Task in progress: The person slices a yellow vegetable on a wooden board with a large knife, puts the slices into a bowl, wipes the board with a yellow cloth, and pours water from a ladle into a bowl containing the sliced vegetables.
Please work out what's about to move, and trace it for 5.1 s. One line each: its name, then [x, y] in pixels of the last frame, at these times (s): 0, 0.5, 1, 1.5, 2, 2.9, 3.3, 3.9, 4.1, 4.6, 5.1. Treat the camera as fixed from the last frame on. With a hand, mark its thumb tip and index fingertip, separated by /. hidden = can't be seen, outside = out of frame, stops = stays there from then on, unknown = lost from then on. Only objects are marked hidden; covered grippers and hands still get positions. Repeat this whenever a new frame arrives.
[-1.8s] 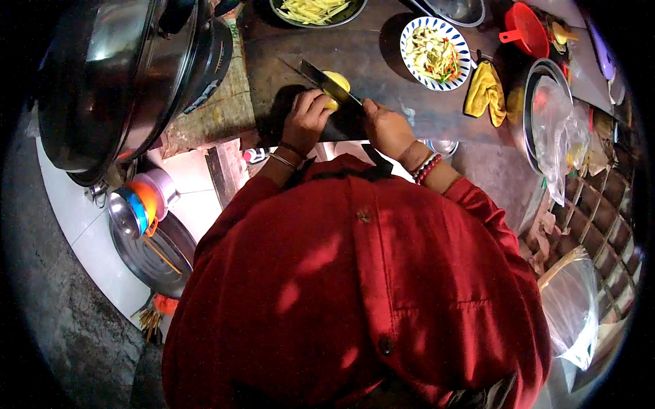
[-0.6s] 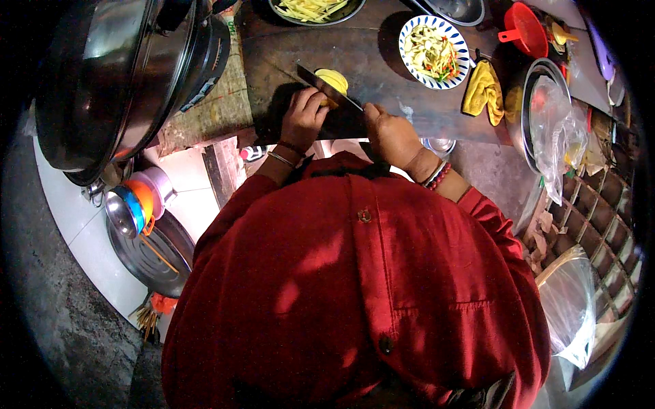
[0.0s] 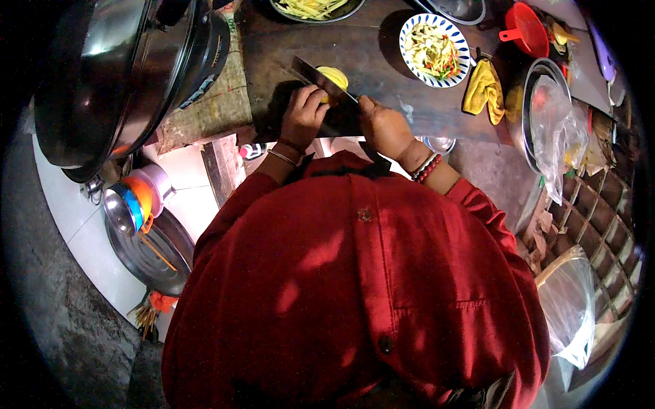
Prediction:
right hand: [365, 120]/[365, 109] [368, 125]/[364, 110] [365, 119]/[367, 109] [365, 121]/[363, 109] [363, 115]/[365, 106] [359, 118]/[352, 100] [360, 117]/[353, 101] [363, 113]/[365, 105] [363, 115]/[364, 108] [364, 116]/[365, 109] [358, 114]/[359, 104]

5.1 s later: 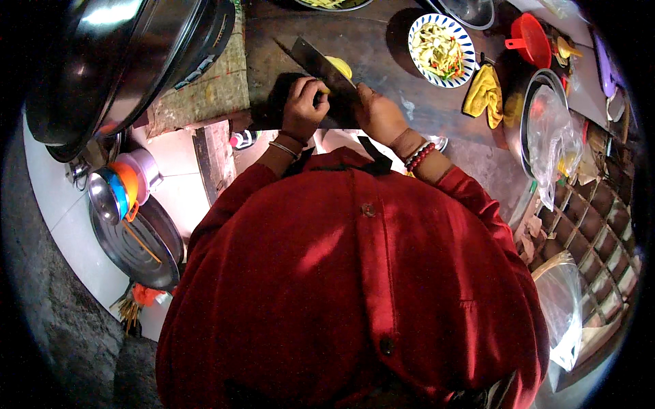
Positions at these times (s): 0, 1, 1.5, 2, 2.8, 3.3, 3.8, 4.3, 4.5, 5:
large steel cleaver: [325, 72] [321, 73] [327, 79] [318, 76] [334, 63] [322, 70] [384, 73] [390, 86] stops
peeled yellow potato: [339, 69] [334, 71] [336, 70] [333, 72] [317, 86] [323, 81] [328, 76] [335, 77] stops
left hand: [322, 96]/[322, 87] [323, 96]/[322, 87] [321, 98]/[320, 88] [320, 97]/[320, 88] [306, 81]/[308, 76] [296, 67]/[324, 63] [304, 82]/[310, 64] [342, 108]/[348, 69] [348, 97]/[346, 56] [342, 89]/[343, 62]
right hand: [356, 107]/[359, 96] [354, 109]/[353, 94] [361, 113]/[366, 106] [353, 110]/[352, 99] [353, 96]/[356, 83] [339, 104]/[342, 98] [390, 109]/[390, 101] [394, 122]/[398, 116] stops

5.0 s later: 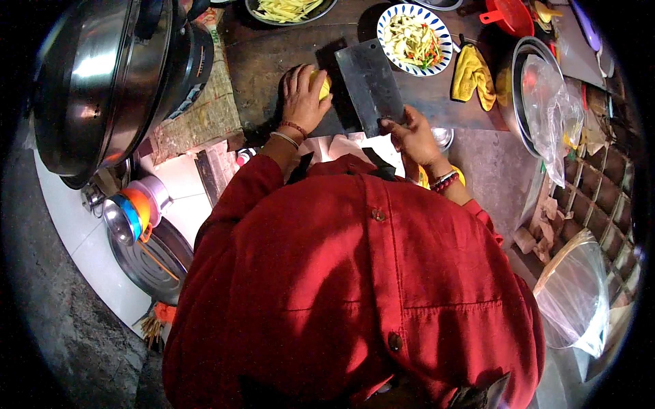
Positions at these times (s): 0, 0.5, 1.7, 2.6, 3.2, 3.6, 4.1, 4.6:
large steel cleaver: [372, 87] [349, 72] [316, 79] [322, 82] [312, 88] [308, 90] stops
peeled yellow potato: [320, 85] [322, 92] [316, 100] stops
left hand: [329, 96]/[325, 70] [330, 109]/[325, 85] [313, 111]/[318, 94] [316, 110]/[317, 94] [315, 111]/[314, 98] [317, 109]/[316, 98] [315, 111]/[315, 96] [315, 113]/[314, 102]
right hand: [384, 123]/[387, 116] [381, 106]/[381, 93] [359, 107]/[353, 94] [362, 114]/[355, 100] [358, 120]/[351, 106] stops

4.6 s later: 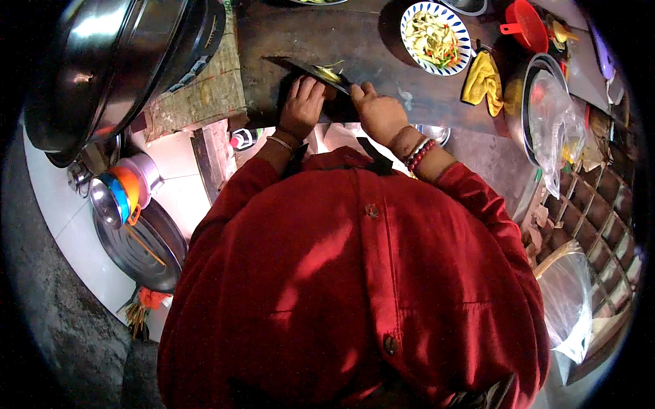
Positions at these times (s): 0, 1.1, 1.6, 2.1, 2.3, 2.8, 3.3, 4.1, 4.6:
left hand: [323, 98]/[323, 86] [324, 98]/[323, 84] [322, 98]/[320, 84] [306, 108]/[299, 91] [309, 113]/[302, 96] [314, 111]/[314, 98] [302, 99]/[298, 85] [310, 100]/[320, 83] [310, 100]/[318, 84]

